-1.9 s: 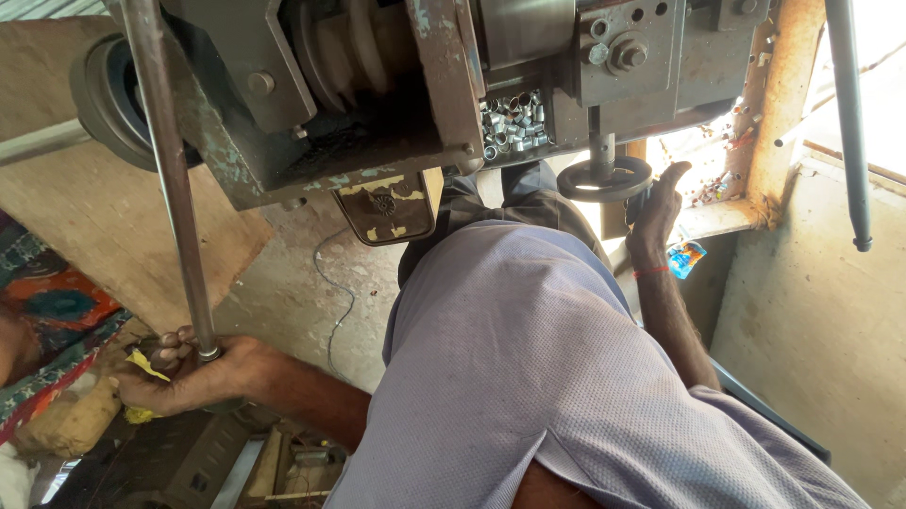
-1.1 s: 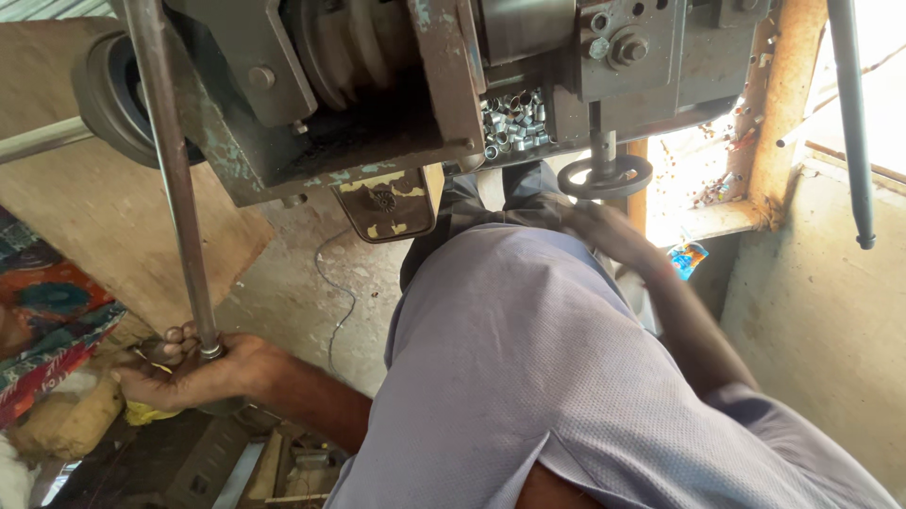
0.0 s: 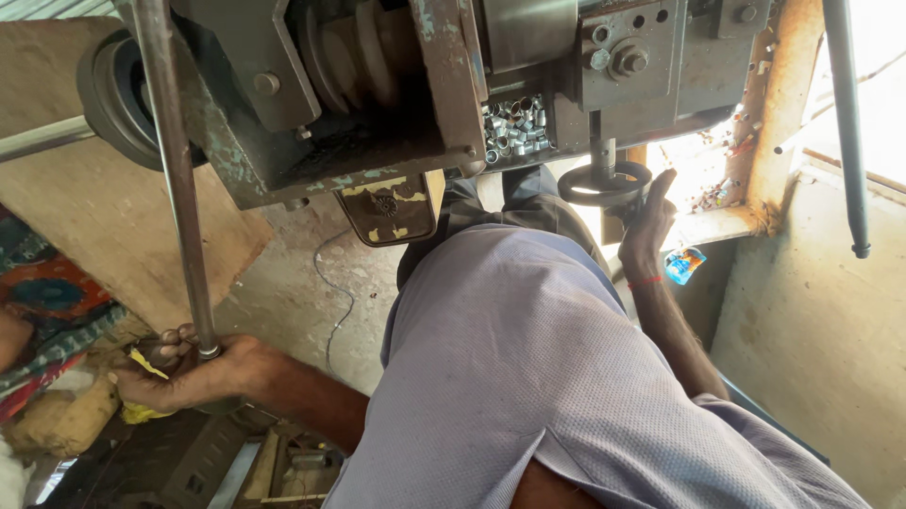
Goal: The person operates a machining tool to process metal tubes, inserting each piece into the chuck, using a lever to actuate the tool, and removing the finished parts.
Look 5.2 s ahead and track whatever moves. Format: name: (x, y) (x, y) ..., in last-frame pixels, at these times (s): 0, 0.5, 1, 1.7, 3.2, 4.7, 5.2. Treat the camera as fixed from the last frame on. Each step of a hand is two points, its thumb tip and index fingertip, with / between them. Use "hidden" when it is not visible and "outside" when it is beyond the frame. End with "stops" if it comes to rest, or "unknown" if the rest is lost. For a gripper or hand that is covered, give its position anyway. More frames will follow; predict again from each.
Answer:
left hand: (115, 381)/(153, 362) (116, 380)/(150, 359) (116, 378)/(153, 360) (113, 380)/(148, 360) (117, 382)/(146, 354) (118, 380)/(138, 352) (115, 381)/(133, 356)
right hand: (672, 178)/(626, 195) (679, 177)/(632, 208) (619, 190)/(604, 193) (592, 198)/(577, 187) (571, 188)/(569, 189) (674, 177)/(630, 209) (688, 174)/(639, 207)

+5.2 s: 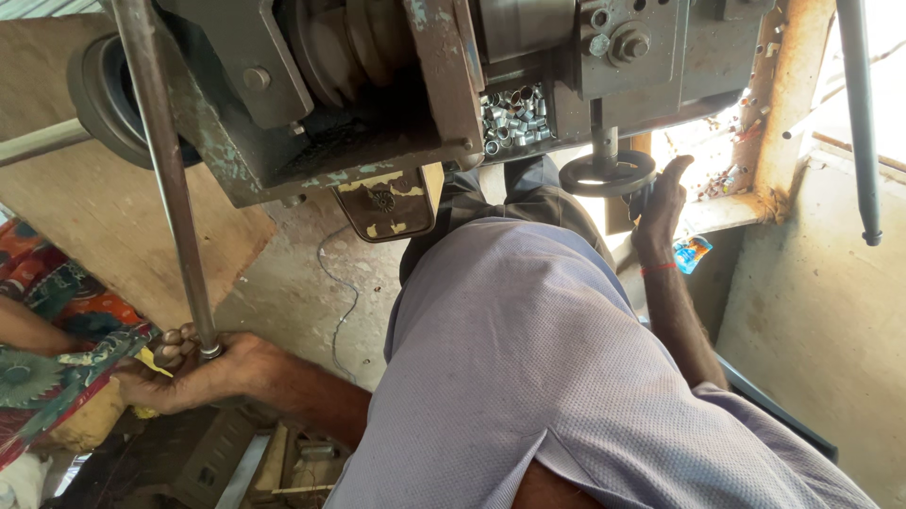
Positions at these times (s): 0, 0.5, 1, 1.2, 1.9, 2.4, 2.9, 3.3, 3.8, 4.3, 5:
long steel lever: (171, 174) (171, 175) (175, 176) (172, 175) (170, 177) (170, 174) (171, 174) (189, 179) (175, 177) stops
left hand: (121, 379)/(138, 355) (118, 378)/(150, 358) (128, 383)/(150, 355) (124, 379)/(138, 353) (120, 379)/(147, 353) (120, 380)/(153, 355) (122, 379)/(148, 353) (154, 383)/(164, 352) (117, 380)/(147, 356) (124, 379)/(139, 353) (126, 381)/(148, 349)
right hand: (694, 161)/(643, 196) (620, 179)/(607, 173) (584, 177)/(579, 169) (593, 187)/(585, 175) (682, 162)/(628, 191) (696, 159)/(646, 198) (613, 174)/(607, 176) (583, 173)/(587, 170) (608, 180)/(602, 175) (682, 164)/(629, 178) (664, 166)/(630, 206)

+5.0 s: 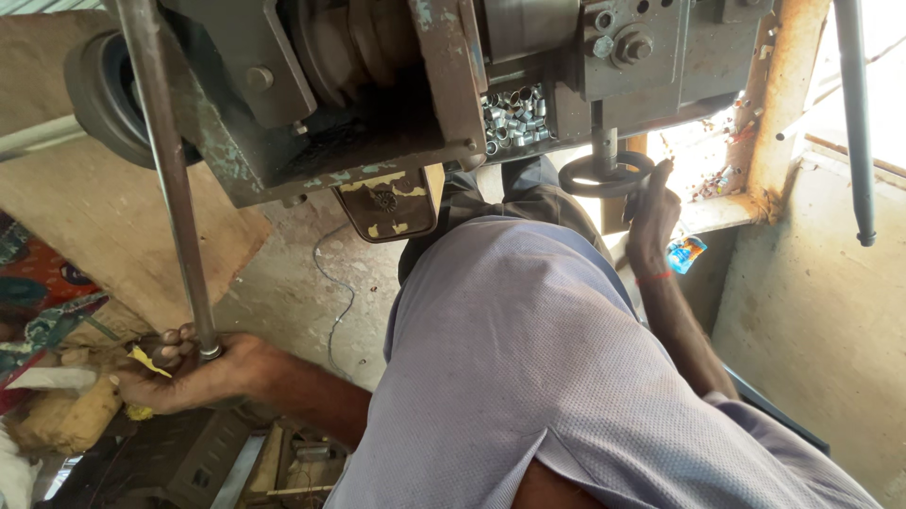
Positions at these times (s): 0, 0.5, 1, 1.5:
right hand: (661, 167)/(627, 207) (609, 200)/(599, 199) (566, 190)/(560, 180) (579, 200)/(584, 179)

